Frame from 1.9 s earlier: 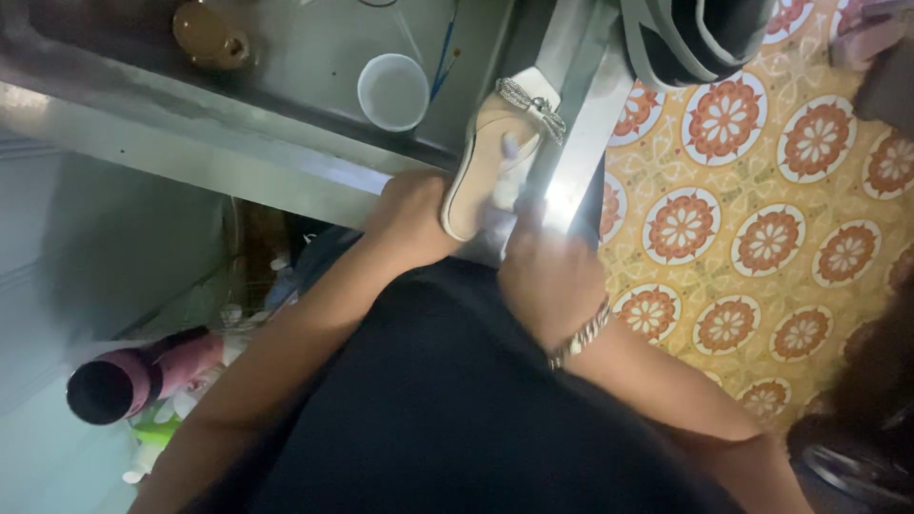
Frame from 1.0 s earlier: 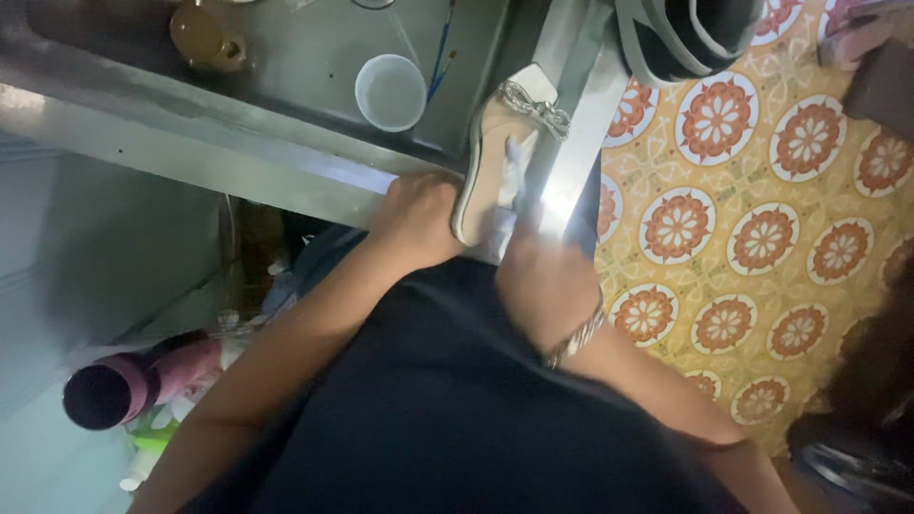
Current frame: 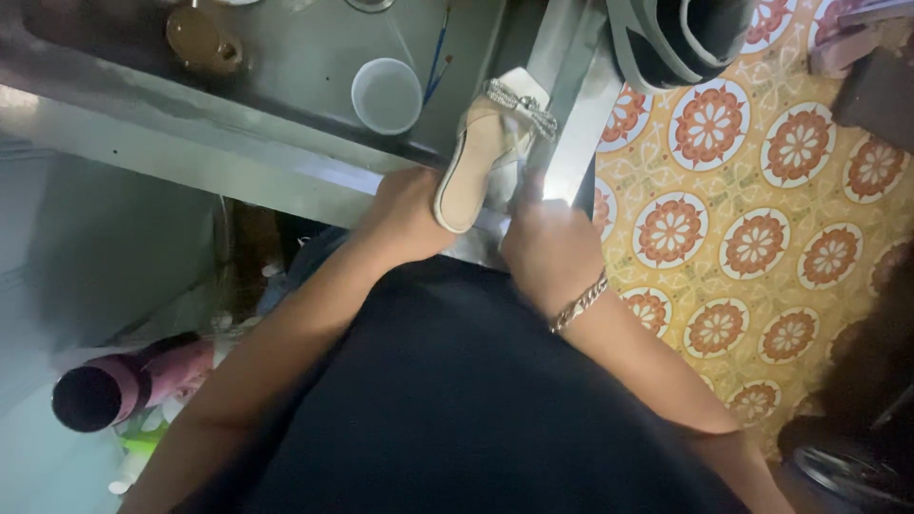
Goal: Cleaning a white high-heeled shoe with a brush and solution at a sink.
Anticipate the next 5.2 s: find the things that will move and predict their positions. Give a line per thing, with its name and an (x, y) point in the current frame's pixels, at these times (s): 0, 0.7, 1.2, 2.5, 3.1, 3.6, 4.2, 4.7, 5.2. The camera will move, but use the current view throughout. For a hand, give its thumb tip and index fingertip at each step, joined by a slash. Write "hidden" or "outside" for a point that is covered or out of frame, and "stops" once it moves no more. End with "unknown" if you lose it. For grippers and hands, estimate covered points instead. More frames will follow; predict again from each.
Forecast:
white high-heeled sandal with bow: (486, 148) (482, 152) (482, 150) (316, 124) (302, 128) (324, 99) (346, 116) (359, 118) (370, 124)
white and blue toothbrush: (523, 171) (505, 184) (513, 176) (441, 108) (461, 60) (485, 2) (413, 148) (405, 153) (400, 177)
left hand: (469, 203)/(457, 200) (468, 204)/(457, 200) (464, 206)/(455, 200) (303, 184)/(287, 211) (245, 182)/(291, 193) (290, 158)/(334, 159) (310, 178)/(355, 165) (329, 184)/(361, 173) (331, 186)/(364, 176)
right hand: (520, 224)/(533, 178) (516, 225)/(529, 174) (511, 232)/(527, 198) (461, 122)/(466, 105) (418, 87)/(413, 72) (507, 45)/(498, 1) (430, 160)/(432, 151) (418, 177)/(421, 169) (417, 186)/(420, 177)

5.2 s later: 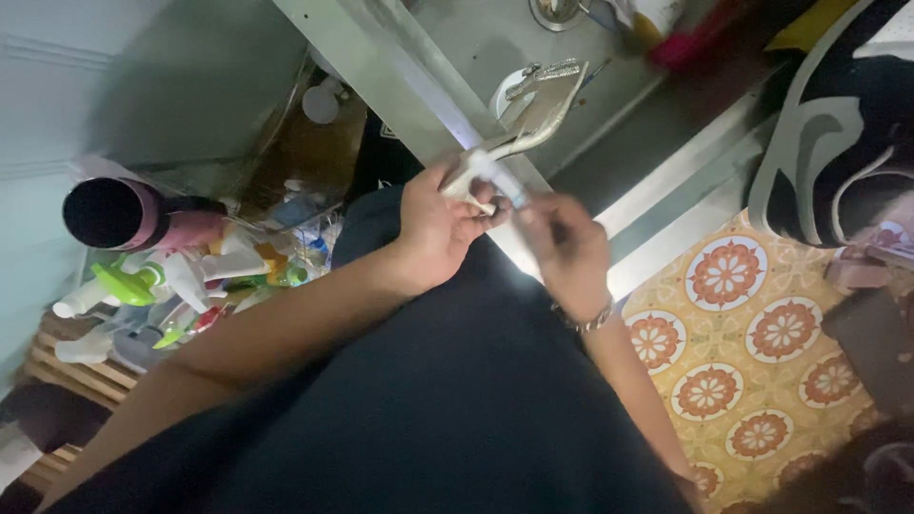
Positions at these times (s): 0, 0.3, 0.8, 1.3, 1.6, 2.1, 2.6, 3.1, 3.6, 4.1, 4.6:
white high-heeled sandal with bow: (517, 134) (515, 134) (511, 131) (516, 130) (519, 134) (525, 128) (506, 110) (463, 122) (459, 128) (472, 144) (528, 168)
white and blue toothbrush: (514, 193) (521, 188) (491, 199) (552, 164) (534, 171) (510, 185) (463, 63) outside outside outside (595, 214)
left hand: (447, 158)/(481, 170) (447, 157)/(478, 167) (445, 158)/(483, 164) (447, 154)/(480, 168) (449, 156)/(486, 169) (455, 158)/(490, 167) (438, 127)/(479, 140) (425, 178)/(436, 150) (423, 183)/(440, 170) (462, 224)/(470, 176) (506, 252)/(513, 211)
right hand: (525, 210)/(528, 203) (532, 205)/(536, 195) (521, 206)/(524, 193) (544, 184)/(548, 175) (538, 192)/(543, 182) (532, 195)/(536, 185) (622, 10)/outside outside outside (589, 18)/(582, 9) (604, 247)/(608, 222)

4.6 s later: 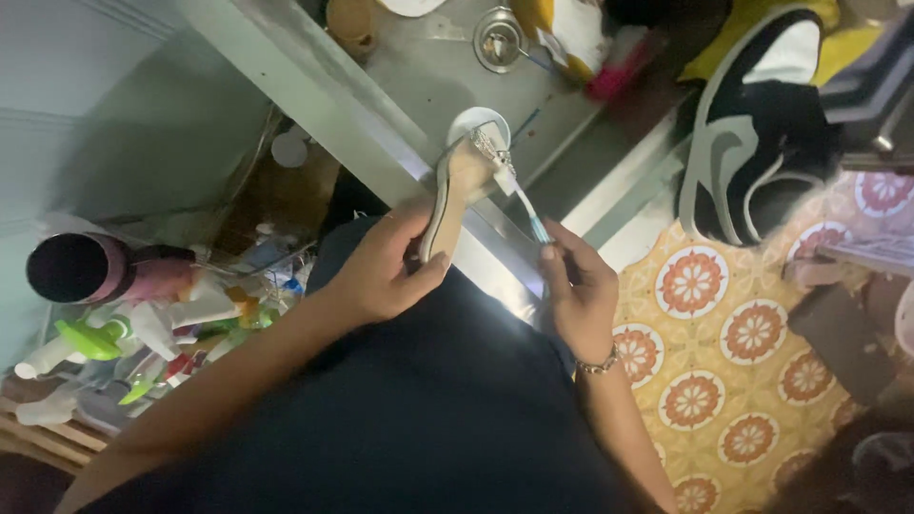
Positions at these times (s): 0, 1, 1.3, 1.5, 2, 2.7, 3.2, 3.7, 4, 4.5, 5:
white high-heeled sandal with bow: (460, 183) (465, 208) (462, 200) (461, 200) (460, 201) (464, 204) (459, 200) (457, 198) (455, 201) (460, 211) (464, 214)
white and blue toothbrush: (534, 221) (559, 235) (521, 257) (505, 248) (495, 261) (489, 262) (503, 226) (482, 233) (474, 250) (504, 254) (506, 244)
left hand: (448, 260)/(453, 223) (432, 282)/(430, 259) (439, 273)/(442, 224) (437, 277)/(452, 199) (432, 279)/(452, 210) (433, 279)/(452, 212) (433, 272)/(449, 204) (425, 265)/(430, 202) (426, 266)/(438, 200) (435, 278)/(455, 210) (440, 284)/(459, 218)
right hand: (546, 250)/(548, 227) (561, 257)/(565, 241) (527, 270)/(531, 251) (516, 264)/(519, 249) (511, 261)/(516, 254) (506, 258)/(510, 246) (511, 242)/(515, 237) (496, 245)/(499, 237) (492, 253)/(494, 245) (504, 261)/(506, 248) (513, 257)/(513, 244)

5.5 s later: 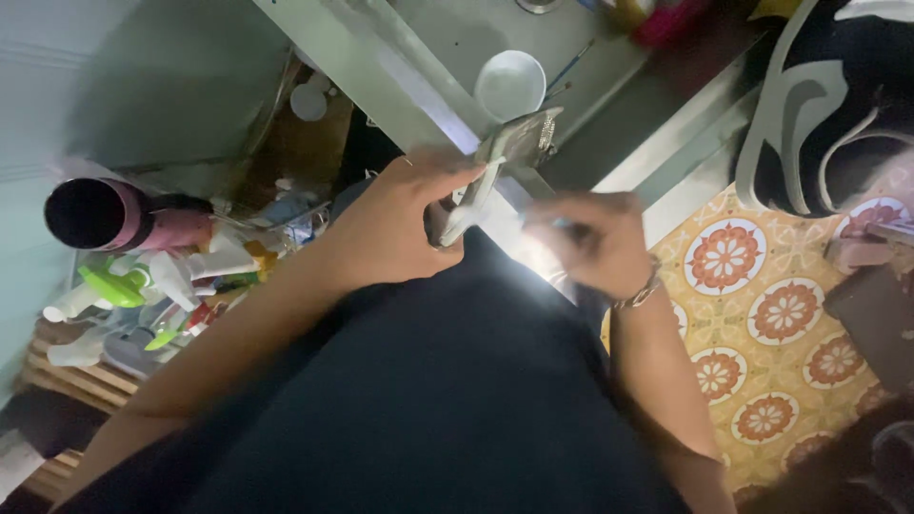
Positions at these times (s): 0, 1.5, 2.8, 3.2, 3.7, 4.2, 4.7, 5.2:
white high-heeled sandal with bow: (494, 164) (494, 167) (525, 183) (537, 189) (540, 192) (555, 171) (541, 154) (507, 142)
white and blue toothbrush: (526, 217) (532, 200) (672, 165) (680, 166) (672, 167) (706, 150) (671, 149) (673, 161)
left hand: (458, 243)/(484, 166) (462, 249)/(485, 170) (457, 192)/(470, 167) (507, 217)/(494, 179) (501, 208)/(491, 188) (480, 240)/(486, 150) (467, 194)/(467, 152) (480, 171)/(509, 181)
right hand: (536, 218)/(538, 204) (537, 219)/(539, 209) (624, 182)/(611, 155) (616, 183)/(613, 169) (611, 187)/(606, 162) (677, 146)/(642, 153) (660, 138)/(612, 138) (649, 183)/(625, 188)

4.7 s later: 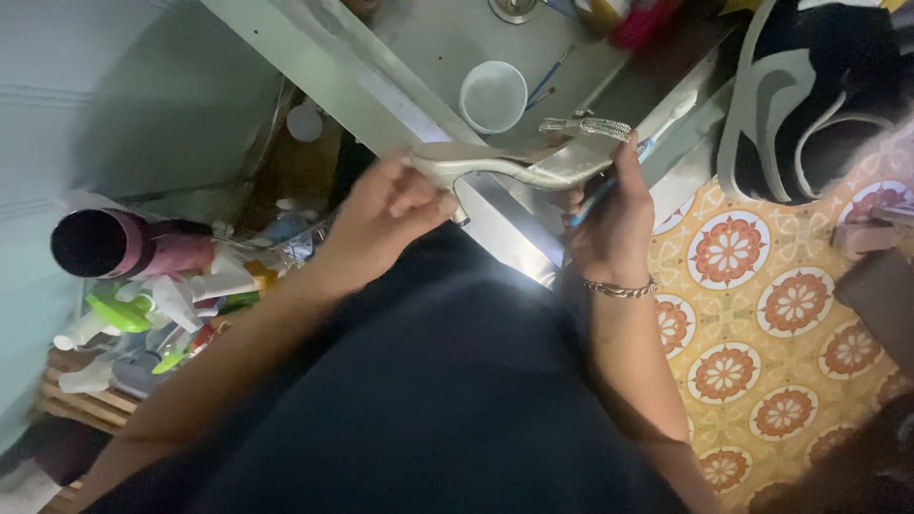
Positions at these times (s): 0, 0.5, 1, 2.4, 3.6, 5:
white high-heeled sandal with bow: (517, 161) (481, 152) (516, 128) (513, 133) (506, 136) (506, 157)
white and blue toothbrush: (643, 147) (648, 158) (584, 154) (565, 186) (556, 203) (617, 164)
left hand: (447, 204)/(446, 165) (457, 181)/(487, 189) (502, 173)/(542, 170) (503, 191)/(548, 160) (504, 214)/(542, 168) (508, 227)/(548, 180)
right hand: (631, 137)/(586, 141) (626, 181)/(605, 188) (582, 178)/(604, 165) (587, 184)/(596, 181) (583, 197)/(591, 196) (616, 165)/(634, 158)

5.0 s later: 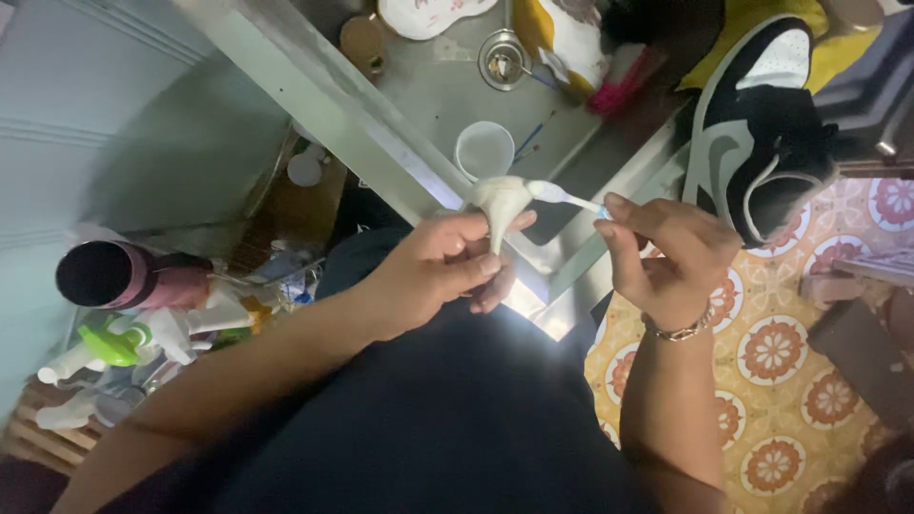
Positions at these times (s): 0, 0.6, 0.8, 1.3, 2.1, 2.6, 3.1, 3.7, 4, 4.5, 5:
white high-heeled sandal with bow: (500, 201) (513, 200) (480, 185) (415, 163) (472, 173) (480, 199) (484, 203) (484, 210) (489, 213) (490, 216) (496, 218)
white and blue toothbrush: (597, 210) (563, 196) (620, 170) (565, 194) (495, 224) (500, 226) (476, 248) (491, 244) (495, 247) (476, 262) (492, 254)
left hand: (501, 262)/(537, 222) (508, 258)/(546, 219) (473, 244)/(515, 201) (408, 218)/(429, 219) (421, 200)/(447, 224) (427, 213)/(470, 225) (429, 220)/(472, 232) (426, 221)/(479, 230) (429, 224)/(482, 235) (429, 232)/(471, 244) (437, 234)/(475, 250)
right hand: (596, 211)/(611, 205) (579, 203)/(593, 194) (610, 183)/(620, 178) (504, 152)/(507, 150) (509, 238)/(515, 228) (498, 238)/(506, 236) (489, 245)/(497, 240) (496, 245)/(507, 237) (494, 248)/(503, 240) (486, 257)/(500, 252) (499, 253)/(509, 250)

